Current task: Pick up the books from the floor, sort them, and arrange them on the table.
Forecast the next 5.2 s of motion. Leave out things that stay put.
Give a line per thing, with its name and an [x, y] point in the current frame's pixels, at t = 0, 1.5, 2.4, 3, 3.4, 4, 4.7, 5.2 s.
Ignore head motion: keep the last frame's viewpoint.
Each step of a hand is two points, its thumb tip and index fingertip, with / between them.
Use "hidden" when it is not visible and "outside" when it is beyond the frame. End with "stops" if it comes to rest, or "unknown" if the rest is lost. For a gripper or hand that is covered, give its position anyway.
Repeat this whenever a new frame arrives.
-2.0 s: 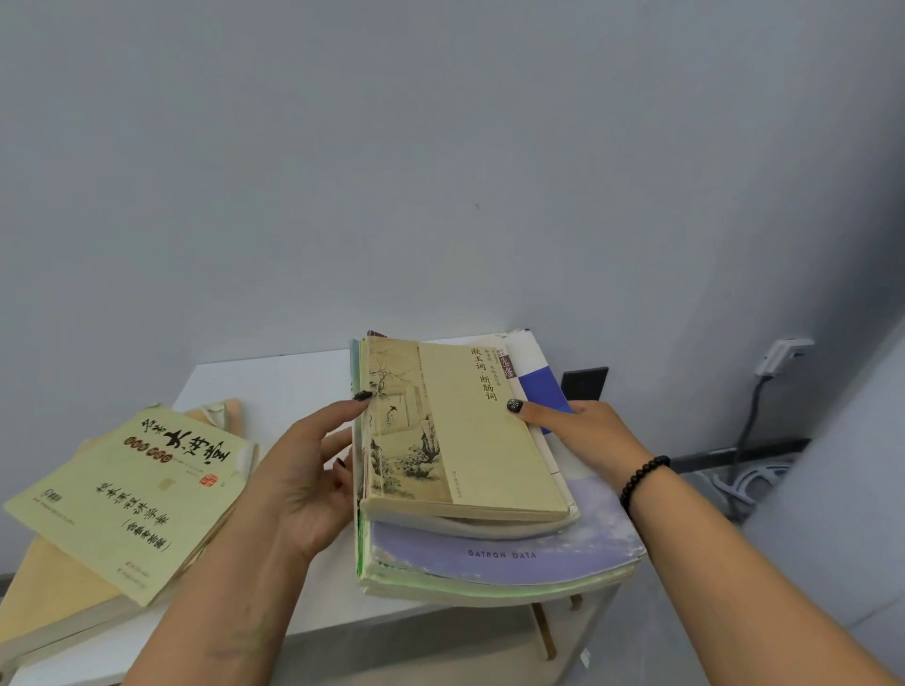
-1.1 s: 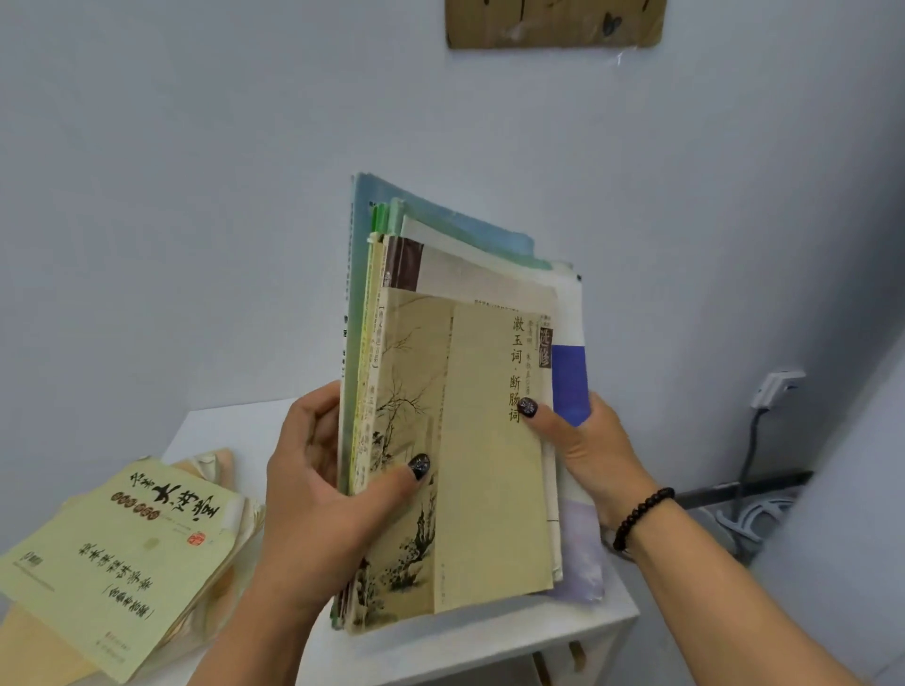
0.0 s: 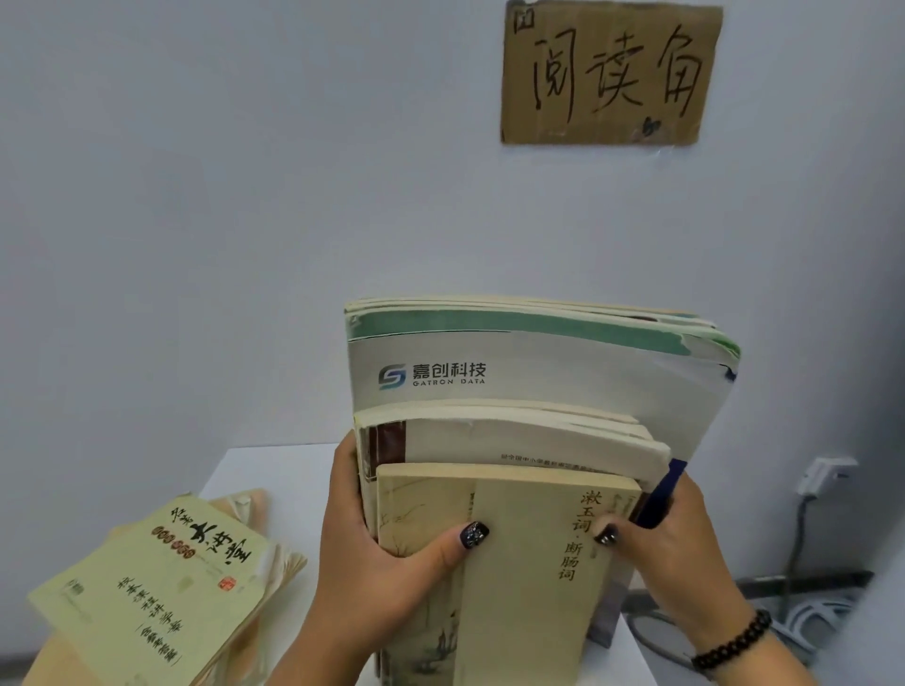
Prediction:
small stack of books with ink-painting cover: [495, 566] [463, 539] stops
stack of large books with purple and white cover: [544, 382] [539, 464] [526, 529] stops
pale green calligraphy booklet: [156, 591] [156, 591] [156, 591] [156, 591] [150, 612] [107, 588] [109, 626] [118, 640]
left hand: [491, 555]/[413, 431] [402, 489]/[375, 485] [362, 471]/[356, 519] [131, 560]/[107, 539] [101, 607]/[57, 600] [14, 566]/outside [105, 612]/[66, 565] [97, 625]/[56, 624]
right hand: [577, 581]/[573, 465] [495, 470]/[521, 502] [464, 453]/[482, 435] [233, 532]/[254, 499] [240, 561]/[253, 530] [211, 657]/[187, 590] [157, 679]/[135, 649] outside/[210, 612]

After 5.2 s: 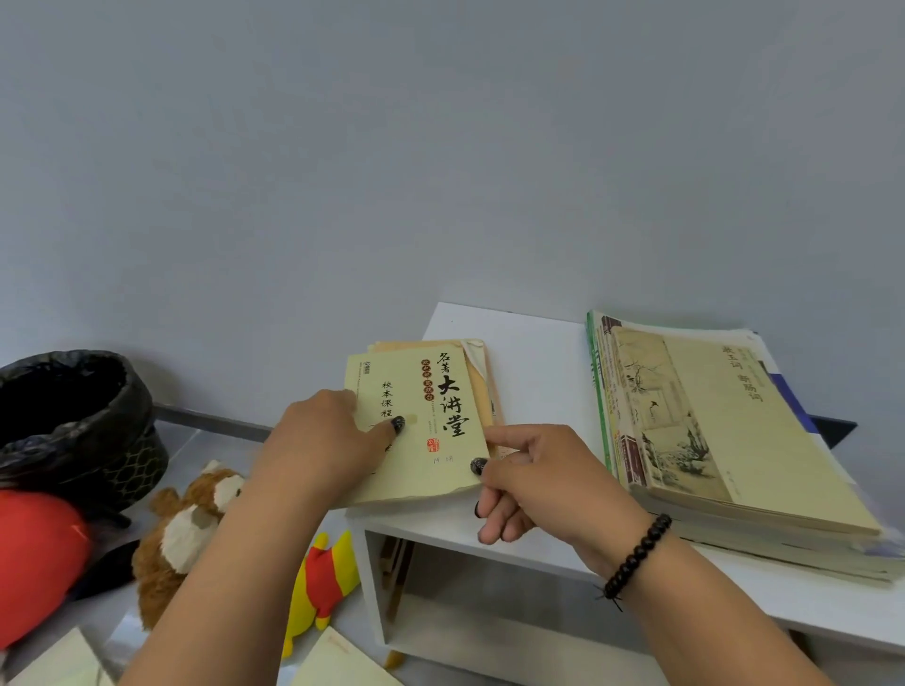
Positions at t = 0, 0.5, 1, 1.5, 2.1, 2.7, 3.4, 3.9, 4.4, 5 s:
pale green calligraphy booklet: [414, 421] [429, 409] [432, 411] [434, 410] [424, 405] [424, 405] hidden hidden hidden hidden
cream book with barcode and black emblem: [339, 665] [339, 665] [339, 665] [339, 665] [339, 665] [339, 665] [339, 665] outside outside outside
left hand: [397, 407]/[358, 399] [414, 398]/[378, 380] [420, 404]/[377, 383] [411, 407]/[376, 387] [298, 490]/[278, 458] [269, 660]/[263, 635] outside outside outside outside
right hand: [484, 476]/[479, 422] [500, 465]/[490, 411] [514, 469]/[493, 415] [504, 443]/[495, 406] [372, 516]/[348, 518] [295, 636]/[280, 638] outside outside outside outside

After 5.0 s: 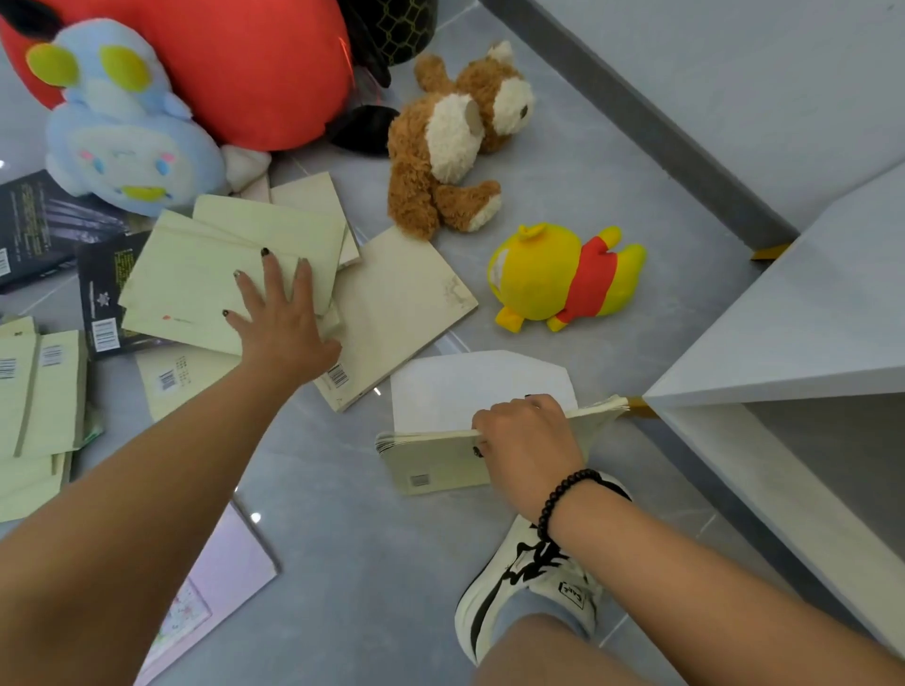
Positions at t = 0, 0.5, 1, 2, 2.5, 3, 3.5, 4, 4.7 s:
cream book with barcode and black emblem: [488, 446] [479, 466] [479, 461] [454, 478] [454, 478] [454, 478] [454, 478] [481, 482] [507, 478]
bunch of worn pale green booklets: [226, 276] [222, 273] [279, 281] [466, 401] [565, 366] [565, 366] [565, 366] [505, 474] [521, 471]
cream Dream of the Red Chamber book: [191, 375] [191, 375] [191, 375] [191, 375] [295, 338] [442, 386] [478, 389] [490, 389] [509, 381]
left hand: [338, 336]/[300, 263] [312, 284]/[285, 248] [299, 326]/[309, 242] [294, 370]/[307, 376] [321, 340]/[325, 338] [505, 478]/[503, 474] [380, 428]/[351, 446] [418, 440]/[406, 451] [429, 442]/[408, 440]
right hand: [497, 493]/[489, 458] [501, 528]/[476, 498] [483, 442]/[465, 438] [550, 419]/[576, 404] [528, 388]/[539, 376] [505, 410]/[518, 394] [552, 410]/[584, 388] [539, 408]/[579, 402] [540, 404]/[564, 414]

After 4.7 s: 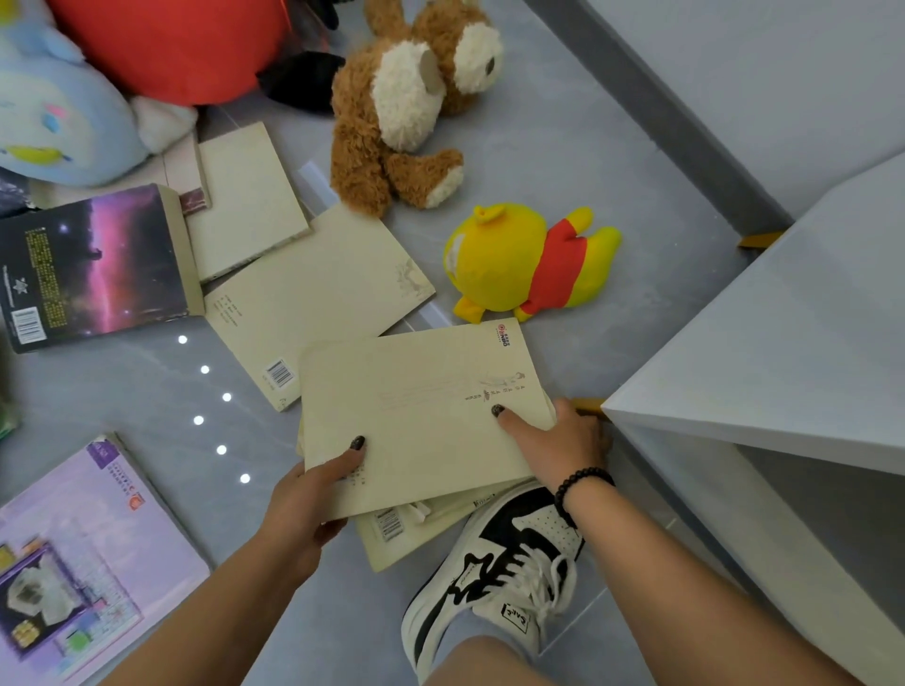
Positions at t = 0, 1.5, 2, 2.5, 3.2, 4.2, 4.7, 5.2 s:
left hand: [368, 449]/[351, 442] outside unknown

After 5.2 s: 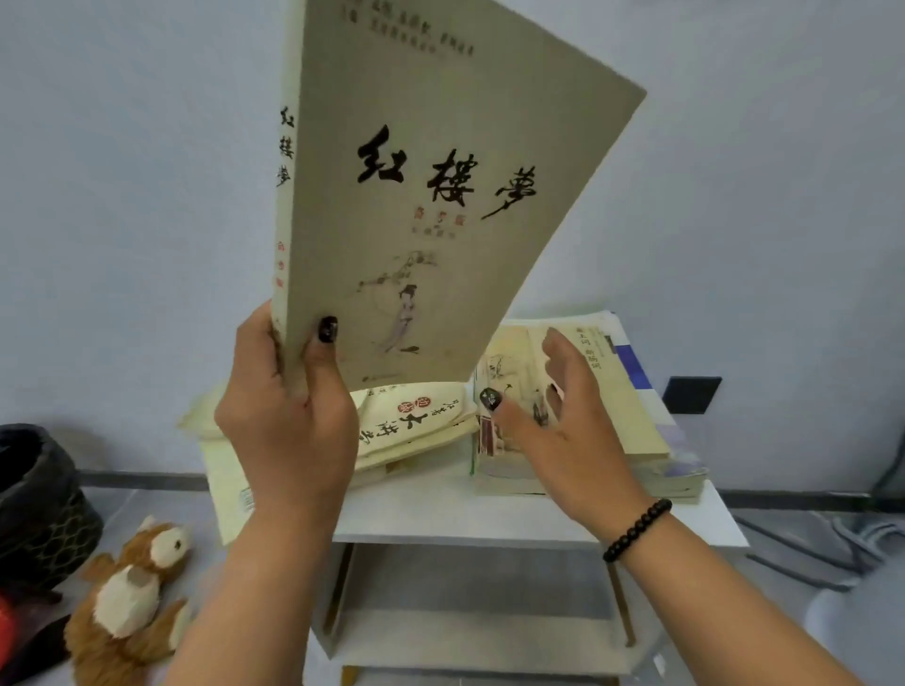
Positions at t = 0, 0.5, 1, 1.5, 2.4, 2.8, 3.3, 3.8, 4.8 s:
small stack of books with ink-painting cover: [594, 389] [594, 389] [594, 389] [594, 389] [594, 389] [544, 432] [555, 417] [566, 400] [467, 318]
cream Dream of the Red Chamber book: [431, 191] [697, 244] [664, 285] [607, 328] [614, 371] [615, 370] [622, 363] [643, 359] [693, 349]
left hand: [305, 332]/[286, 311] [549, 340]/[535, 320] [489, 362]/[501, 355] [488, 376]/[511, 382] [466, 441]/[481, 455] [501, 445]/[518, 429] [510, 396]/[508, 396] [534, 399]/[542, 391] [438, 356]/[444, 350]
right hand: [483, 395]/[542, 321] [711, 361]/[691, 342] [682, 337]/[674, 340] [640, 353]/[628, 360] [644, 358]/[626, 368] [645, 355]/[625, 365] [657, 362]/[635, 364] [672, 362]/[656, 367] [734, 340]/[721, 341]

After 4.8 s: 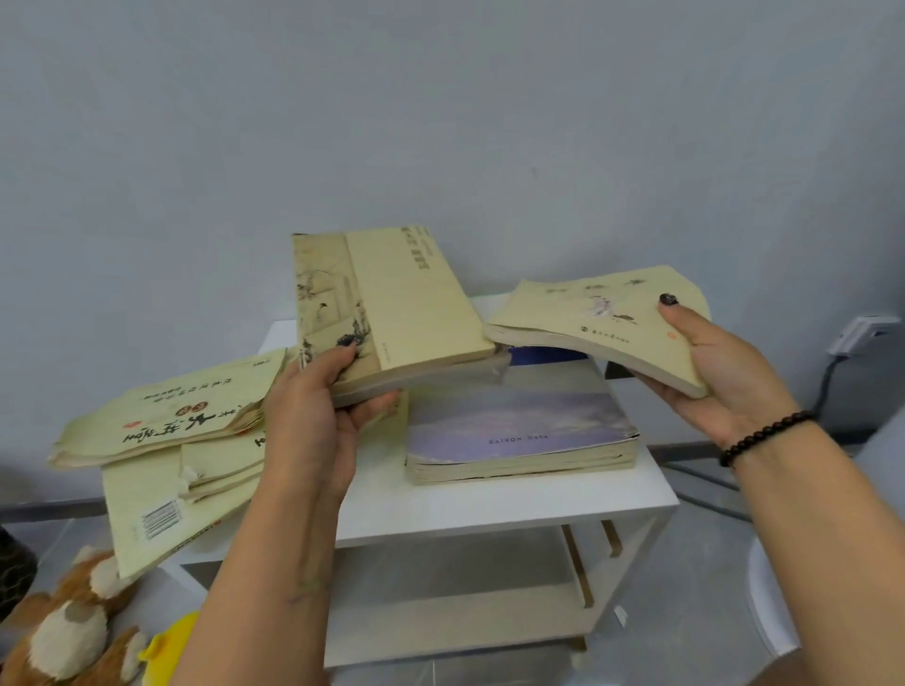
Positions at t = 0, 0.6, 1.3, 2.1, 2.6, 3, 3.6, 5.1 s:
small stack of books with ink-painting cover: [389, 304] [381, 287] [499, 345] [483, 359] [458, 363] stops
bunch of worn pale green booklets: [191, 417] [191, 417] [191, 417] [191, 417] [191, 417] [200, 419] [167, 435] [444, 326]
cream Dream of the Red Chamber book: [601, 318] [506, 376] [536, 430] [563, 437] [563, 437] [563, 437] [563, 437] hidden
left hand: [353, 348]/[360, 340] [345, 347]/[359, 342] [439, 370]/[456, 368] [427, 368]/[398, 412] [246, 394]/[246, 378] [238, 435]/[208, 405] [250, 470]/[218, 418] [381, 323]/[369, 297]
right hand: [654, 303]/[643, 305] [548, 354]/[544, 364] [579, 393]/[569, 389] [560, 349]/[580, 380] [450, 361]/[458, 337] [335, 467]/[295, 402] [334, 419]/[308, 415] [531, 265]/[515, 255]

